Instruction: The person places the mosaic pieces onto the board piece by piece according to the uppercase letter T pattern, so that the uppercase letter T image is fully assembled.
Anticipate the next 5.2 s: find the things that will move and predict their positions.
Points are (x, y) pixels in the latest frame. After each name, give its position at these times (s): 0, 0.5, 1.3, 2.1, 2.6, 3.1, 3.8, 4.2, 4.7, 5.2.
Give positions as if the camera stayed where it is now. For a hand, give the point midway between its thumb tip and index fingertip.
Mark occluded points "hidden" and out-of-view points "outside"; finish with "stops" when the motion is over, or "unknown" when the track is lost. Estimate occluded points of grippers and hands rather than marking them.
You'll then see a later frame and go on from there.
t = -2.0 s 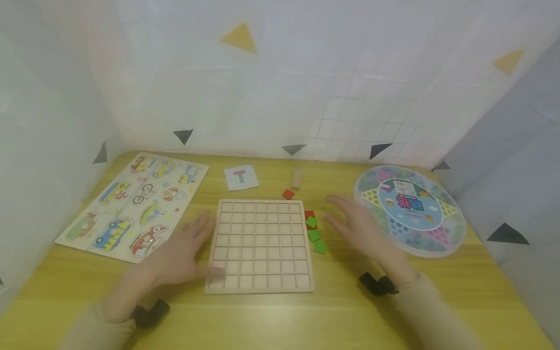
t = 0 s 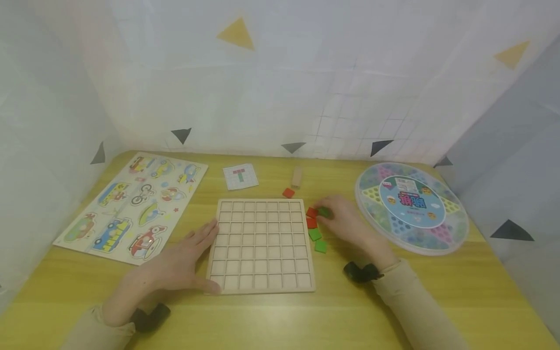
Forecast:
red square mosaic tile: (312, 213) (311, 212) (313, 211) (314, 212) (307, 216) (294, 213) (257, 212) (248, 210) (250, 216) (251, 216)
right hand: (320, 213) (317, 212) (318, 212) (320, 213) (314, 217) (303, 214) (265, 210) (255, 209) (257, 213) (258, 216)

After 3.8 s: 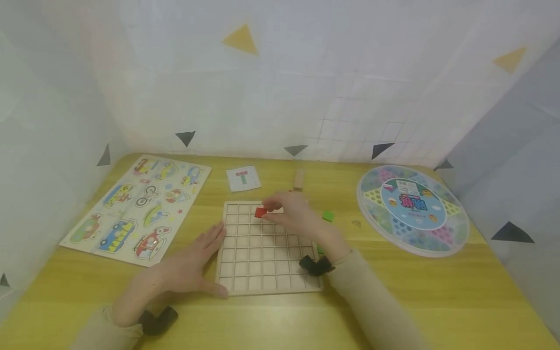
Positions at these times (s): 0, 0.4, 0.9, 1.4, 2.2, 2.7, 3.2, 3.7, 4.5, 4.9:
right hand: (269, 212) (259, 210) (261, 215) (262, 217) (262, 218) (267, 213) (297, 194) (305, 193) (297, 198) (297, 199)

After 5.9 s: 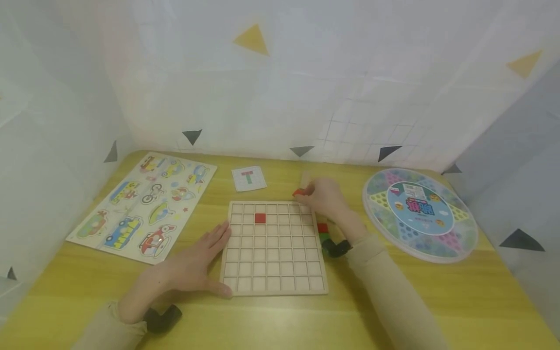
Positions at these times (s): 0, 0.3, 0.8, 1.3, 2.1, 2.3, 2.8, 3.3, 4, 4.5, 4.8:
red square mosaic tile: (299, 193) (297, 199) (284, 204) (273, 216) stops
right hand: (305, 199) (304, 204) (291, 210) (285, 215) (277, 219) (277, 220) (278, 220) (279, 220) (281, 219) stops

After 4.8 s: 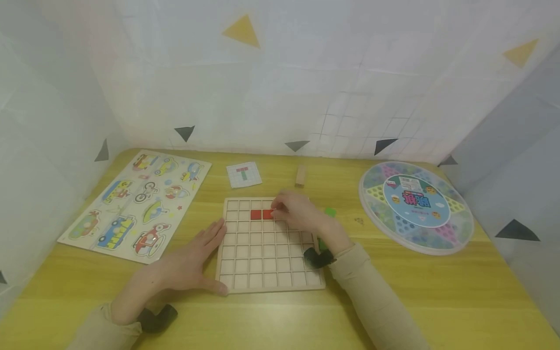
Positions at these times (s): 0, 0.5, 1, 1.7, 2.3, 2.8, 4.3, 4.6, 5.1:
right hand: (278, 212) (281, 206) (292, 198) (314, 199) (336, 214) (331, 222) (328, 226) stops

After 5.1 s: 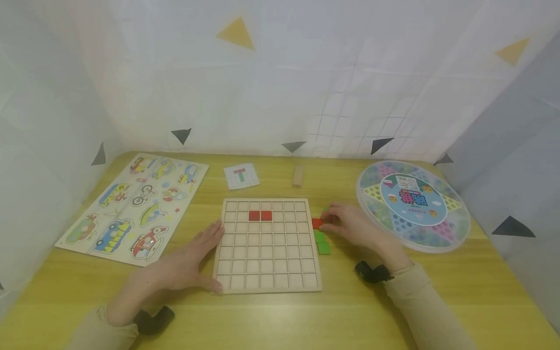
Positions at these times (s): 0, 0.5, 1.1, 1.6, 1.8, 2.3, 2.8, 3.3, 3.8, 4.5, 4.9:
red square mosaic tile: (318, 223) (320, 215) (298, 205) (284, 204) (281, 206) (273, 212) (277, 215) stops
right hand: (326, 225) (330, 218) (308, 209) (293, 209) (290, 210) (282, 216) (285, 218) (286, 219) (294, 208) (336, 205) (333, 212)

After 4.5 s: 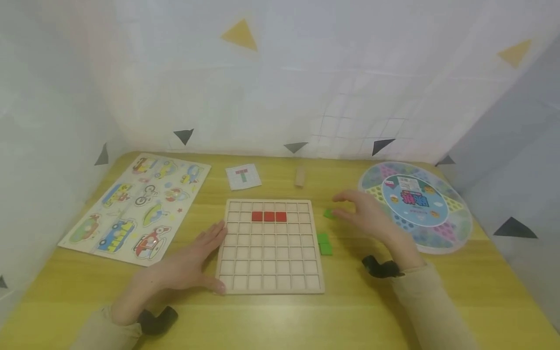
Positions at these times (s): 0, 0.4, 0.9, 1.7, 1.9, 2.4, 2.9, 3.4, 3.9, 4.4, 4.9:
green square mosaic tile: (328, 213) (328, 212) (327, 213) (321, 212) (316, 212) (294, 212) (260, 211) (257, 221) (270, 225) stops
right hand: (338, 206) (335, 212) (333, 212) (327, 211) (322, 212) (300, 215) (265, 214) (262, 221) (272, 228) stops

